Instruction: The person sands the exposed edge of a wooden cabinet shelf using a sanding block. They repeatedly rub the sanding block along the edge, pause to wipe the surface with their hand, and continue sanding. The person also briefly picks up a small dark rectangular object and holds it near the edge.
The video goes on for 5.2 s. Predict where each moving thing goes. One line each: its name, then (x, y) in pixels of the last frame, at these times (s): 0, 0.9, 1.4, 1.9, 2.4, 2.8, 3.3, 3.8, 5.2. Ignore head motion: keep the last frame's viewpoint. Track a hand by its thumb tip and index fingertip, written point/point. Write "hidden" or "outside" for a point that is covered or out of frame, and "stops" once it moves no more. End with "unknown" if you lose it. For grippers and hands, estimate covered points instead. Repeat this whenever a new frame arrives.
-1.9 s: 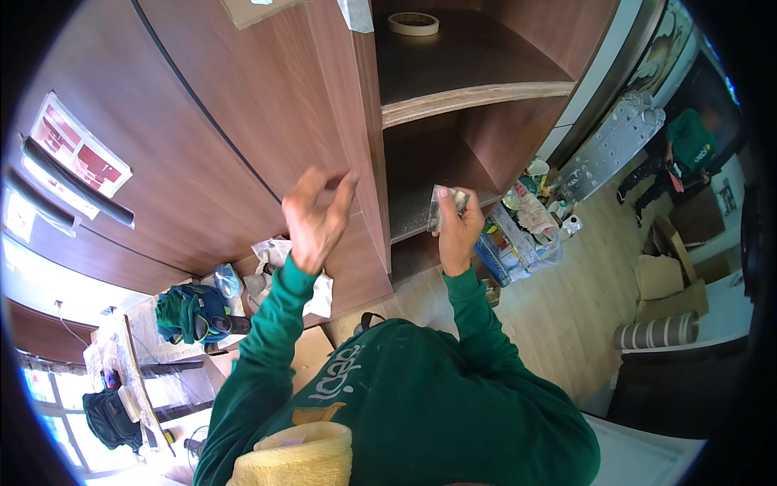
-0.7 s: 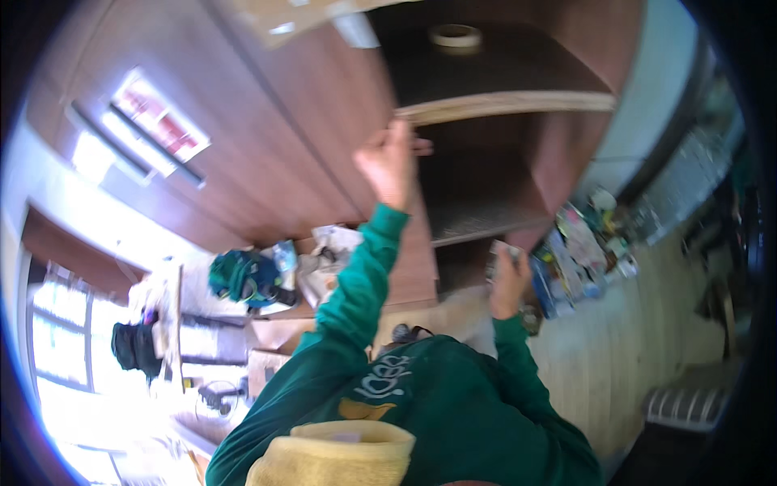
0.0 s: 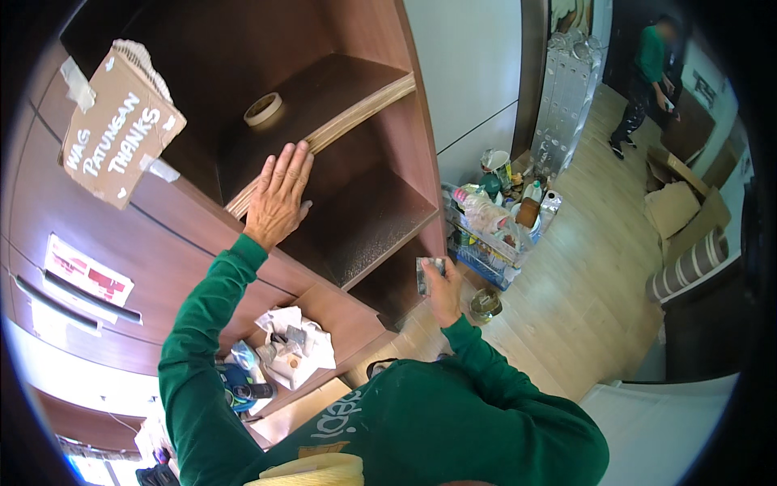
gray sanding block: (430, 275) (478, 293) (444, 271) (424, 274) (443, 292) (428, 290) (346, 345) (315, 368) (304, 342)
left hand: (315, 204)/(314, 152) (347, 157)/(370, 114) (286, 244)/(276, 197) (297, 243)/(289, 198) (359, 184)/(369, 146) (391, 296)/(384, 278) (339, 341)/(342, 342) (309, 362)/(312, 368) (304, 374)/(308, 376)
right hand: (426, 258)/(426, 267) (477, 275)/(475, 277) (431, 259)/(430, 262) (404, 264)/(404, 267) (431, 279)/(430, 282) (423, 273)/(418, 277) (370, 146)/(397, 110) (335, 152)/(365, 105) (415, 363)/(420, 360)

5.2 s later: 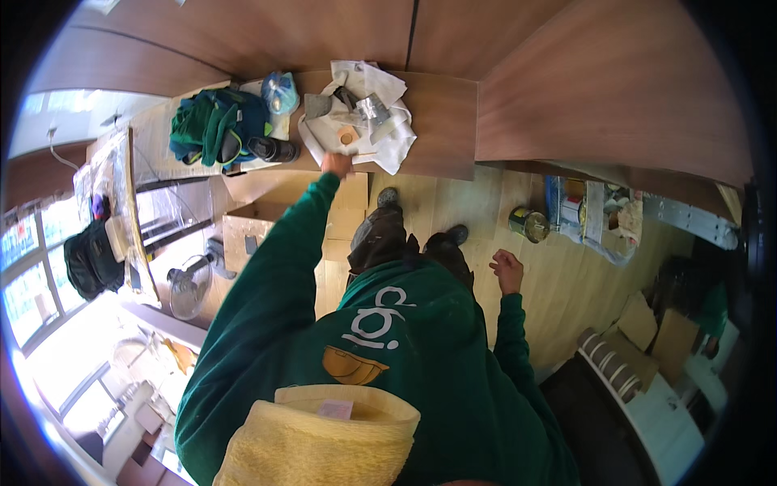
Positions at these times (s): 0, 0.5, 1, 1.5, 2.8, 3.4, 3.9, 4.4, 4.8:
left hand: (354, 160)/(353, 164) (354, 235)/(364, 221) (355, 190)/(355, 196) (366, 299)/(357, 293) (376, 312)/(372, 312) (379, 311)/(371, 307) (369, 306)/(361, 301) (362, 327)/(356, 324) (362, 333)/(352, 329)
right hand: (496, 255)/(496, 251) (462, 271)/(454, 276) (584, 171)/(590, 165) (564, 165)/(575, 142) (545, 71)/(544, 58) (562, 171)/(555, 149) (553, 113)/(553, 104) (536, 125)/(533, 113) (495, 58)/(493, 46)

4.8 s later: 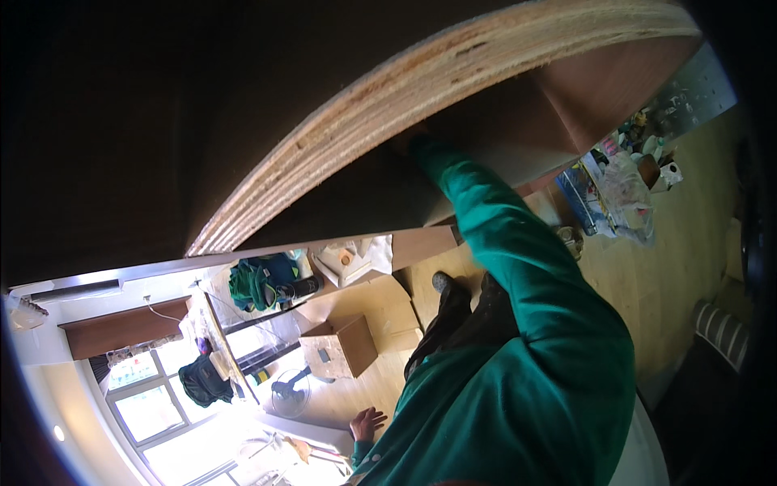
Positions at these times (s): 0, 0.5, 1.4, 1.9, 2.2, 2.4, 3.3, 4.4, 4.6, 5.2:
left hand: (377, 410)/(376, 408) (380, 411)/(380, 410) (373, 388)/(374, 386) (355, 361)/(354, 357) (355, 376)/(357, 369) (354, 371)/(356, 368) (355, 353)/(357, 348) (372, 379)/(373, 374) (364, 372)/(365, 369) (372, 390)/(373, 386)
right hand: (387, 135)/(382, 125) (414, 110)/(413, 100) (459, 243)/(451, 236) (433, 207)/(430, 180) (410, 120)/(423, 92) (449, 89)/(471, 68) (508, 161)/(529, 147) (482, 157)/(490, 134) (430, 241)/(424, 222) (486, 121)/(500, 102)

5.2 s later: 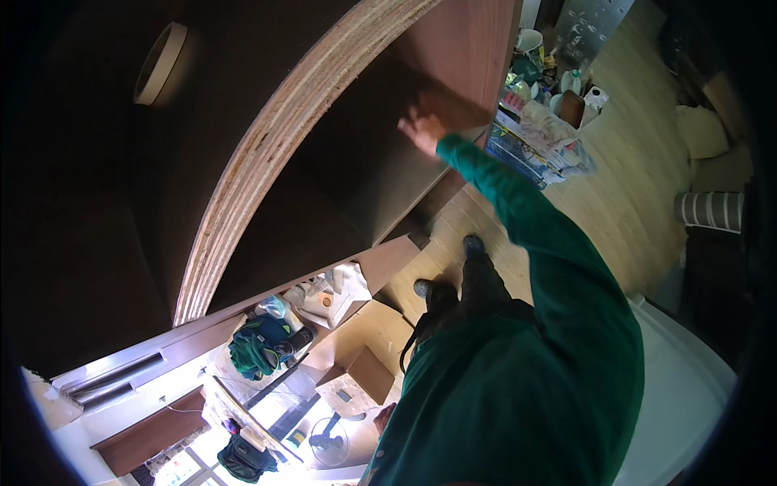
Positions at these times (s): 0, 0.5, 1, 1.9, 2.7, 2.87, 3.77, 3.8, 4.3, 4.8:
roll of masking tape: (160, 63) (160, 63) (160, 63) (160, 63) (160, 63) (160, 63) (152, 74) (159, 65) outside outside
left hand: (396, 409)/(396, 405) (400, 410)/(397, 402) (393, 395)/(392, 392) (408, 397)/(408, 393) (427, 415)/(424, 412) (420, 405)/(421, 404) (379, 294)/(374, 289) (380, 296)/(375, 291) (411, 353)/(403, 352) (388, 341)/(386, 339)
right hand: (397, 130)/(404, 108) (413, 245)/(403, 222) (401, 256)/(383, 234) (387, 204)/(378, 183) (354, 183)/(344, 179) (337, 182)/(328, 170) (178, 51)/(179, 34) (183, 54)/(185, 34) outside (187, 94)/(207, 41)

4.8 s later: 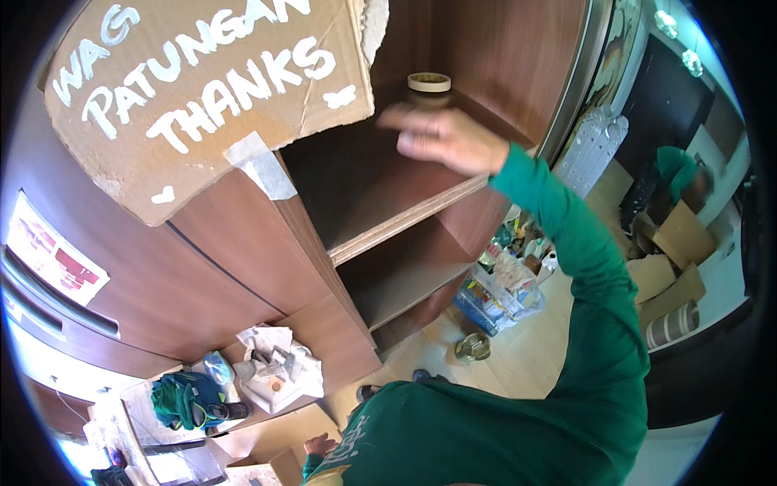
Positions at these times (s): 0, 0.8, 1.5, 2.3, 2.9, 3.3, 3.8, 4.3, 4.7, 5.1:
left hand: (331, 437)/(328, 437) (339, 452)/(341, 457) (359, 461)/(352, 461) (322, 430)/(329, 430) (335, 429)/(335, 429) (301, 369)/(303, 367) (358, 350)/(359, 331) (512, 169)/(480, 121) (523, 204)/(528, 148) (493, 217)/(501, 174)
right hand: (398, 149)/(391, 128) (294, 113)/(288, 112) (286, 116)/(276, 110) (361, 216)/(339, 179) (411, 349)/(392, 322) (386, 251)/(391, 216) (413, 428)/(412, 416) (481, 388)/(478, 380) (506, 391)/(503, 387) (504, 381)/(502, 376)

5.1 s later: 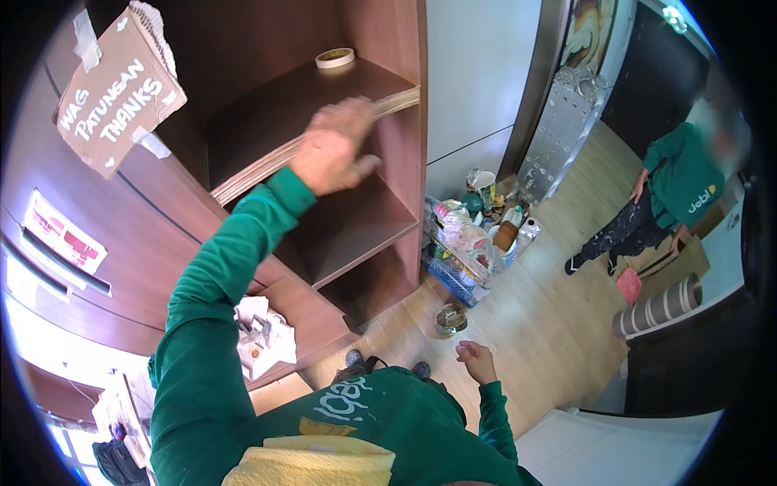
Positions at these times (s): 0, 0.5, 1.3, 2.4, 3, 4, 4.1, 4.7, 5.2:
left hand: (372, 160)/(372, 118) (246, 180)/(246, 160) (228, 199)/(224, 181) (221, 218)/(211, 208) (266, 224)/(248, 228) stops
right hand: (458, 348)/(459, 344) (436, 316)/(434, 312) (314, 137)/(288, 167) (260, 195)/(259, 201) (242, 202)/(246, 200) (242, 199)/(245, 202) (242, 199)/(244, 203) (238, 197)/(242, 198) (247, 201)/(247, 202)

